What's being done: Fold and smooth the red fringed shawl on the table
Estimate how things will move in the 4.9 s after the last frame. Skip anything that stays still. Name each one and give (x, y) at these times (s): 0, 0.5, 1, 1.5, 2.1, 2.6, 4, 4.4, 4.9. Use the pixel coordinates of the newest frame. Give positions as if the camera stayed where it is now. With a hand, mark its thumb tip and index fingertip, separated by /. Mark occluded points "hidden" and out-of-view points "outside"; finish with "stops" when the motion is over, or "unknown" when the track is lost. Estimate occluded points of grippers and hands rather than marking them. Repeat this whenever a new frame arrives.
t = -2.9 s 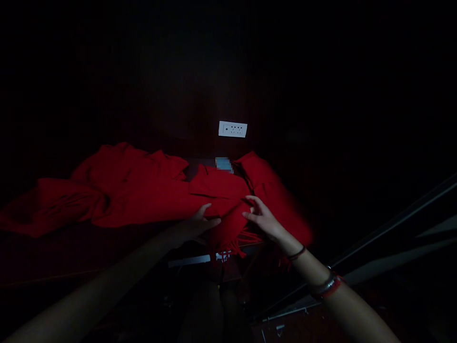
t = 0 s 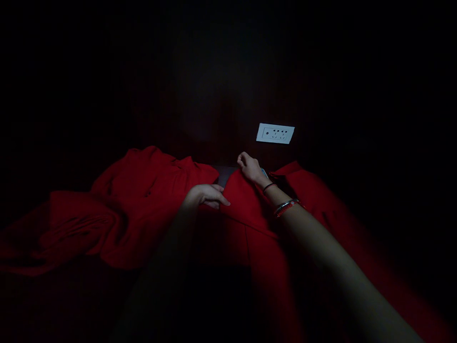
red fringed shawl: (239, 219) (240, 221) (249, 223) (254, 226) (252, 221) (250, 222) (250, 225) (248, 229) (253, 227)
right hand: (239, 162)/(236, 163) (242, 177)/(236, 170) (261, 199)/(256, 194) (261, 187)/(263, 188) (266, 181)/(265, 179) (260, 200)/(259, 189) (273, 196)/(272, 195) (261, 217)/(258, 203) (287, 204)/(282, 203)

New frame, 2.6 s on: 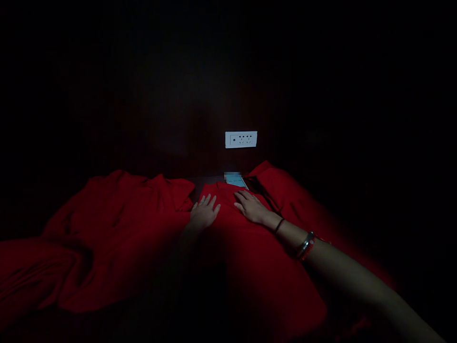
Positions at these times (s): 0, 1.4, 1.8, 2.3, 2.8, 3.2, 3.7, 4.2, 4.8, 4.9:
red fringed shawl: (230, 227) (230, 229) (228, 234) (233, 231) (232, 232) (232, 233) (231, 229) (232, 235) (222, 236) (222, 237)
left hand: (220, 206)/(215, 197) (212, 214)/(209, 203) (215, 219)/(212, 207) (215, 219)/(216, 208) (215, 219)/(215, 207) (220, 222)/(215, 209) (226, 208)/(216, 198) (222, 218)/(218, 205) (170, 249)/(172, 231) (168, 250)/(168, 232)
right hand: (235, 204)/(234, 193) (247, 197)/(247, 197) (237, 220)/(234, 207) (260, 202)/(257, 202) (256, 203)/(253, 195) (248, 227)/(252, 208) (239, 216)/(246, 203) (248, 225)/(254, 209) (225, 253)/(220, 230) (227, 251)/(222, 229)

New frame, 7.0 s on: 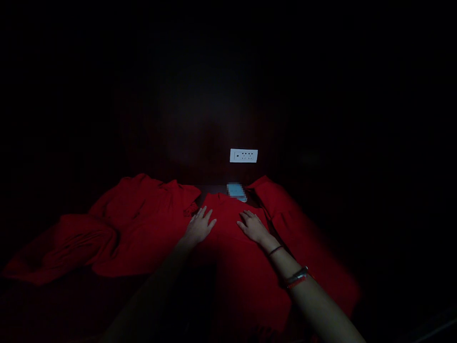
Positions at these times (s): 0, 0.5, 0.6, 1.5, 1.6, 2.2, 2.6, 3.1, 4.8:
left hand: (215, 219)/(211, 210) (211, 215)/(208, 208) (212, 216)/(209, 208) (211, 220)/(209, 209) (211, 221)/(209, 209) (208, 226)/(204, 213) (200, 234)/(196, 219) (196, 230)/(196, 216) (229, 225)/(229, 212)
right hand: (237, 222)/(239, 213) (242, 240)/(240, 233) (246, 239)/(242, 238) (272, 243)/(264, 237) (274, 248)/(263, 240) (234, 246)/(232, 227) (240, 253)/(238, 233) (245, 258)/(244, 238) (247, 230)/(248, 216)

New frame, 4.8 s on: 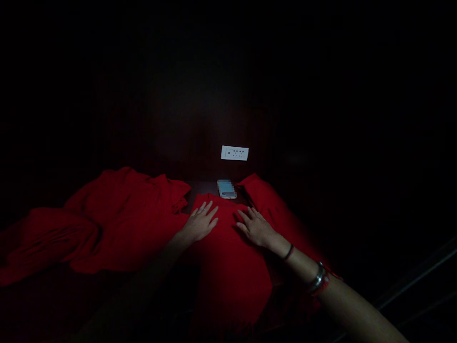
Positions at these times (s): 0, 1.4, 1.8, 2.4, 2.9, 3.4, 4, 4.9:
red fringed shawl: (220, 232) (211, 225) (211, 227) (210, 229) (211, 230) (211, 230) (212, 230) (202, 235)
left hand: (218, 219)/(219, 207) (192, 208)/(190, 208) (192, 210)/(190, 211) (188, 208)/(188, 212) (199, 208)/(190, 206) unknown
right hand: (236, 224)/(237, 211) (217, 199)/(218, 201) (212, 199)/(212, 198) (202, 217)/(202, 207) (211, 224)/(211, 211) unknown

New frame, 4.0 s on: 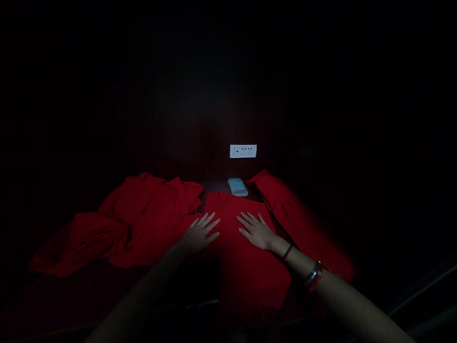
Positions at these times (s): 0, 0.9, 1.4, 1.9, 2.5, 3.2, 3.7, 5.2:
red fringed shawl: (226, 227) (217, 233) (233, 229) (242, 228) (239, 228) (236, 222) (235, 221) (228, 222)
left hand: (217, 234)/(219, 219) (107, 238)/(87, 230) (216, 217)/(211, 191) (215, 236)/(215, 219) (215, 201)/(210, 197) (218, 191)/(220, 188) (218, 201)/(214, 190) (206, 201)/(206, 191)
right hand: (238, 228)/(236, 216) (205, 233)/(204, 219) (221, 196)/(214, 199) unknown

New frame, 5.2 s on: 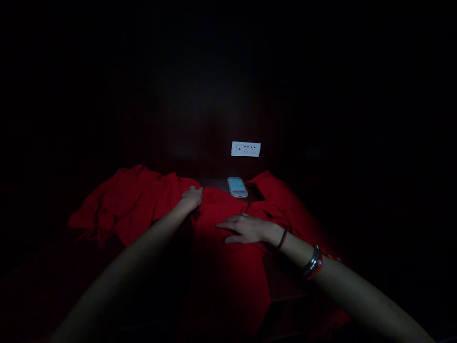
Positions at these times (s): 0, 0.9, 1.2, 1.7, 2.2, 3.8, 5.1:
red fringed shawl: (224, 225) (224, 226) (223, 227) (224, 228) (225, 229) (218, 234) (221, 224)
left hand: (202, 200)/(204, 189) (203, 208)/(198, 201) (195, 207)/(196, 200) (194, 208)/(195, 203) (212, 209)/(209, 203) (111, 237)/(120, 240) (196, 209)/(198, 200)
right hand: (226, 240)/(217, 225) (231, 208)/(229, 205) (230, 218)/(228, 214) (232, 215)/(231, 212) (242, 214)/(241, 201) (258, 218)/(251, 205) (235, 200)/(234, 202)

